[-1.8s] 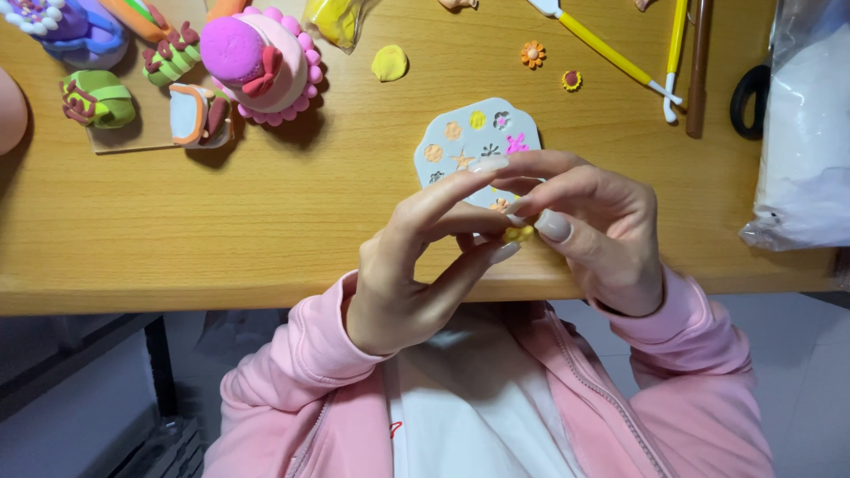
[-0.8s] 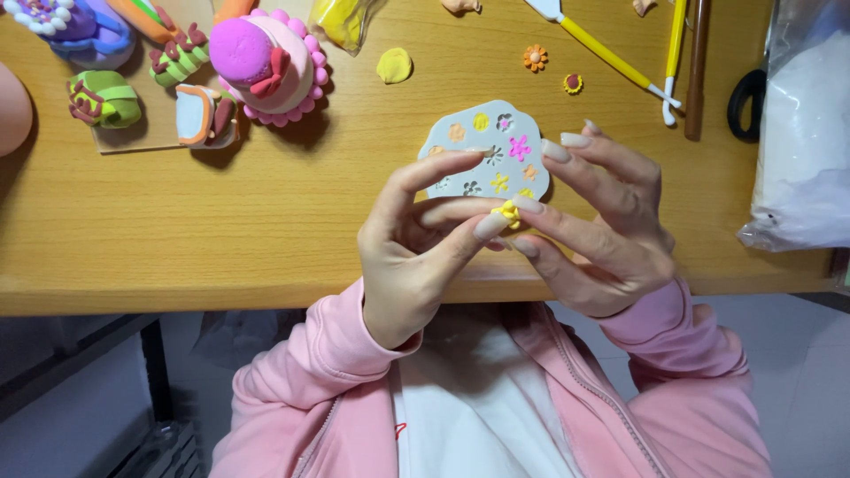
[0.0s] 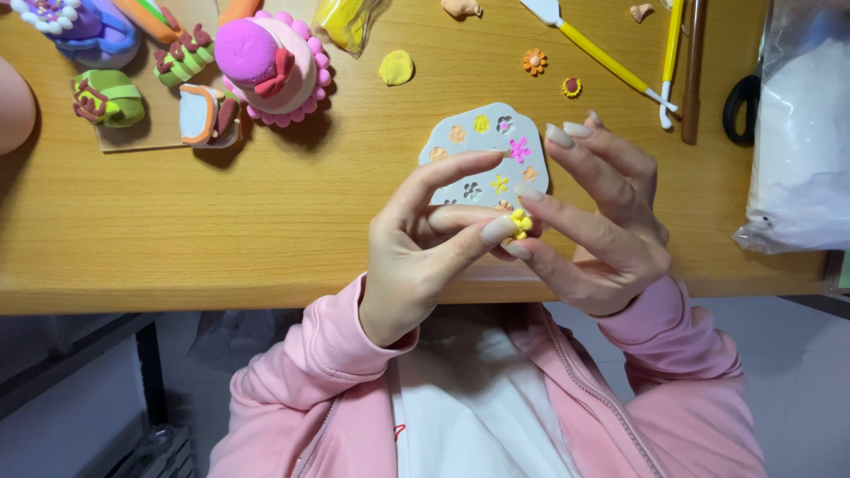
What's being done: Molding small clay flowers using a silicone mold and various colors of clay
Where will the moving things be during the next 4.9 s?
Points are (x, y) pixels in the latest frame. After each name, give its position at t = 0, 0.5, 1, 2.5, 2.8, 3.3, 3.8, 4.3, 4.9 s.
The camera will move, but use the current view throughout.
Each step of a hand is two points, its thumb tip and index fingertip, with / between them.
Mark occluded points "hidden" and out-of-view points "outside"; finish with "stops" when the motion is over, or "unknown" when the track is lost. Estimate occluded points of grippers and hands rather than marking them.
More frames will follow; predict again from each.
yellow round-petaled clay flower: (521, 223) (515, 234) (516, 241) (609, 94) (564, 54) (563, 53) (567, 58) stops
left hand: (504, 227)/(492, 159) (471, 222)/(481, 148) (496, 253)/(495, 166) (449, 200)/(434, 110) (438, 191)/(428, 108) (442, 203)/(424, 120) (440, 201)/(423, 121) (441, 202)/(426, 128) (438, 196)/(428, 128)
right hand: (521, 237)/(525, 199) (518, 245)/(520, 215) (502, 248)/(524, 221) (599, 101)/(615, 81) (563, 49)/(568, 40) (566, 50)/(564, 22) (610, 39)/(584, 32) (608, 68)/(592, 62) (570, 108)/(565, 53)

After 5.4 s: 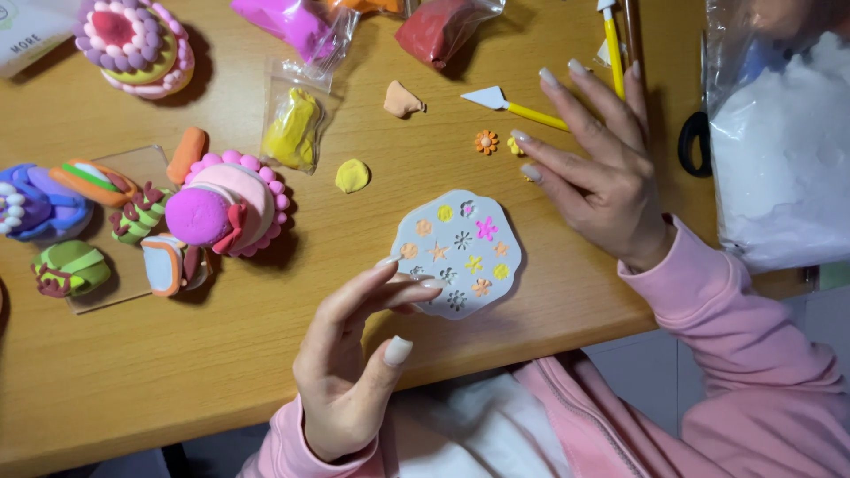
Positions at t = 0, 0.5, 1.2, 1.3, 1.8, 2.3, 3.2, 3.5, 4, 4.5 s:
pale silicone flower mold: (457, 254) (457, 254) (457, 254) (458, 260) (464, 264) (470, 276) (461, 260) (468, 266) (468, 290) (483, 298)
peach clay flower with pink center: (482, 287) (482, 287) (482, 287) (482, 287) (491, 288) hidden hidden (504, 301) (519, 300) hidden
yellow narrow-petaled clay flower: (474, 264) (474, 264) (474, 264) (474, 264) (487, 267) (489, 269) (492, 273) (502, 288) (507, 297) hidden
left hand: (398, 343)/(381, 270) (370, 336)/(359, 270) (410, 303)/(387, 252) (416, 312)/(396, 259) (425, 314)/(417, 279) (432, 327)/(414, 289) (401, 322)/(337, 272) (401, 325)/(332, 259) (384, 376)/(406, 315) (422, 347)/(433, 332)
right hand: (526, 153)/(515, 142) (525, 134)/(524, 128) (447, 354)/(429, 252) (448, 348)/(430, 252) (460, 372)/(450, 261) (440, 340)/(457, 257) (439, 337)/(474, 257) (442, 346)/(509, 275) (463, 354)/(491, 243) (474, 407)/(479, 249)

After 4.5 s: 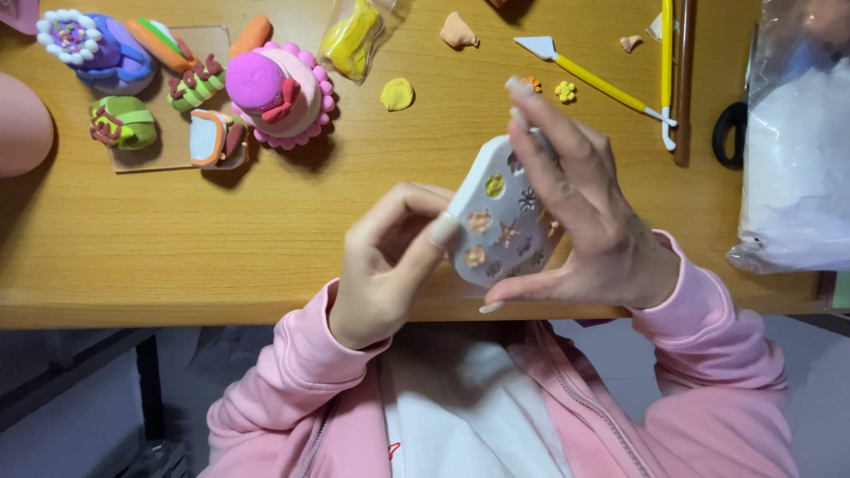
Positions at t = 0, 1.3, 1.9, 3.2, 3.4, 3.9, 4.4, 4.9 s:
pale silicone flower mold: (505, 212) (473, 207) (476, 222) (458, 174) stops
peach clay flower with pink center: hidden (546, 249) hidden (459, 272) (459, 202) (500, 224) (512, 224) (512, 225)
yellow narrow-petaled clay flower: hidden (502, 231) (482, 256) (476, 168) stops
left hand: (445, 225)/(456, 221) (413, 264)/(413, 129) (530, 305)/(526, 287) (452, 260)/(455, 248) (473, 247)/(464, 219) (496, 248)/(487, 191) (505, 238)/(496, 177) (502, 236)/(498, 183)
right hand: (479, 308)/(519, 129) (516, 252)/(540, 200) (537, 231)/(542, 229) (475, 218)/(517, 151) (492, 198)/(518, 135) (548, 231)/(507, 188) (518, 222)/(518, 211) (522, 217)/(526, 216)

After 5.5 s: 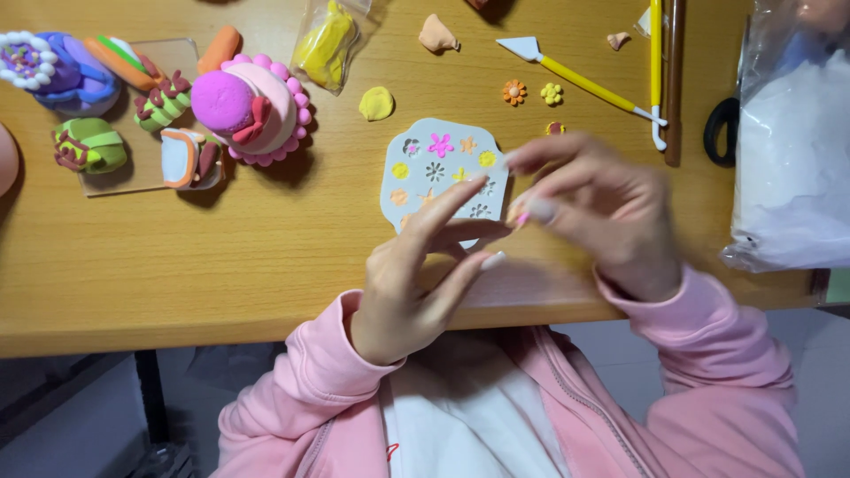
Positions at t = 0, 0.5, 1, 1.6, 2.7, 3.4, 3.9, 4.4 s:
pale silicone flower mold: (444, 181) (444, 181) (444, 181) (444, 181) (436, 221) (441, 209) (484, 224) (480, 209)
peach clay flower with pink center: (521, 215) (525, 131) stops
yellow narrow-petaled clay flower: (461, 175) (461, 175) (461, 175) (461, 175) (457, 207) (459, 202) (494, 216) (484, 218)
left hand: (492, 255)/(472, 188) (468, 256)/(454, 198) (453, 255)/(438, 203) (370, 230)/(354, 184) (362, 230)/(399, 198) (367, 239)/(391, 188) (398, 255)/(424, 183) (422, 254)/(397, 171)
right hand: (535, 201)/(537, 200) (527, 113)/(534, 109) (551, 90)/(546, 86) (455, 262)/(470, 133) (456, 324)/(459, 241) (508, 280)/(523, 130) (453, 296)/(494, 158) (432, 300)/(496, 159)

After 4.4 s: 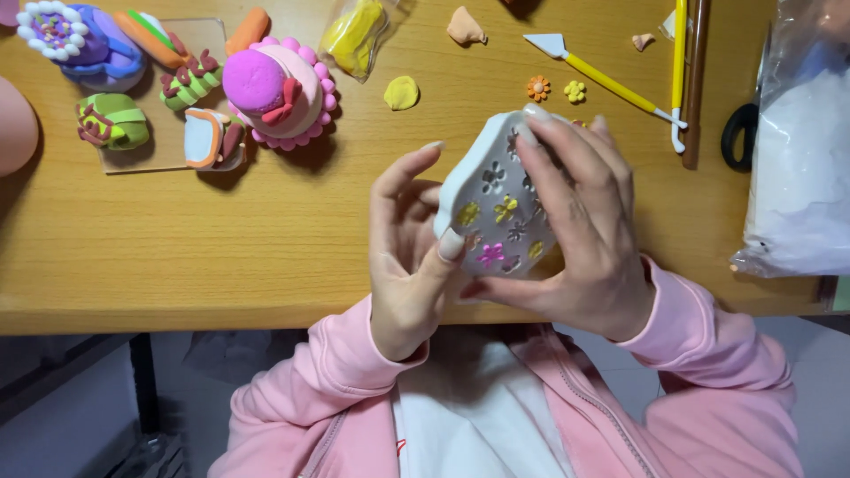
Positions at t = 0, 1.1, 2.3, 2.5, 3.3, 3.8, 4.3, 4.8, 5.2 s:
pale silicone flower mold: (501, 199) (508, 236) (507, 234) (507, 234) (517, 230) (509, 230) (492, 206) (496, 186) (497, 190)
yellow narrow-petaled clay flower: (505, 208) (521, 254) hidden hidden (527, 287) (521, 288) (515, 289) (492, 257) (474, 233)
left hand: (451, 236)/(425, 154) (506, 266)/(521, 217) (519, 258)/(522, 242) (514, 254)/(519, 242) (502, 297)/(529, 287) (504, 291)/(524, 279) (500, 303)/(504, 291) (489, 257)/(500, 234) (482, 246)/(484, 205)
right hand: (455, 286)/(531, 143) (514, 237)/(513, 198) (510, 245)/(522, 204) (516, 234)/(521, 199) (529, 266)/(525, 200) (528, 262)/(523, 194) (489, 238)/(499, 160) (471, 235)/(496, 134) (498, 232)/(510, 140)

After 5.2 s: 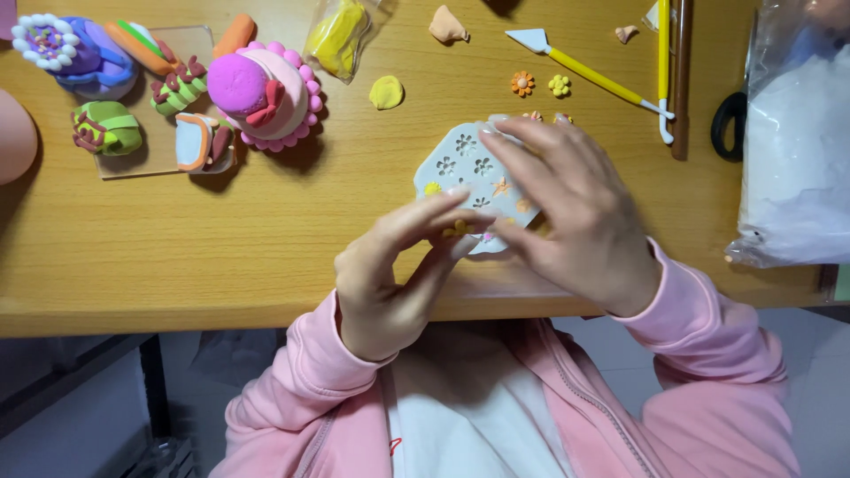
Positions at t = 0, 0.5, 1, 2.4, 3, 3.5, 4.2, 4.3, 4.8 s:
yellow narrow-petaled clay flower: (458, 230) (488, 236) (492, 220) (496, 220) (494, 225) (585, 122) (583, 98) stops
yellow sculpting tool with white blade: (596, 76) (596, 76) (596, 76) (596, 76) (596, 76) (596, 76) (596, 76) (596, 76) (585, 13)
left hand: (460, 241)/(458, 200) (487, 245)/(475, 170) (478, 233)/(469, 165) (464, 233)/(473, 160) (478, 238)/(478, 184) (452, 221)/(440, 153) (438, 219)/(435, 163) (437, 217)/(435, 163) (390, 190)/(396, 151)
right hand: (478, 227)/(487, 136) (508, 235)/(479, 219) (509, 213)/(495, 203) (502, 213)/(496, 204) (518, 210)/(499, 211) (593, 109)/(592, 103) (602, 72)/(593, 66) (612, 66)/(597, 59) (527, 176)/(545, 88)

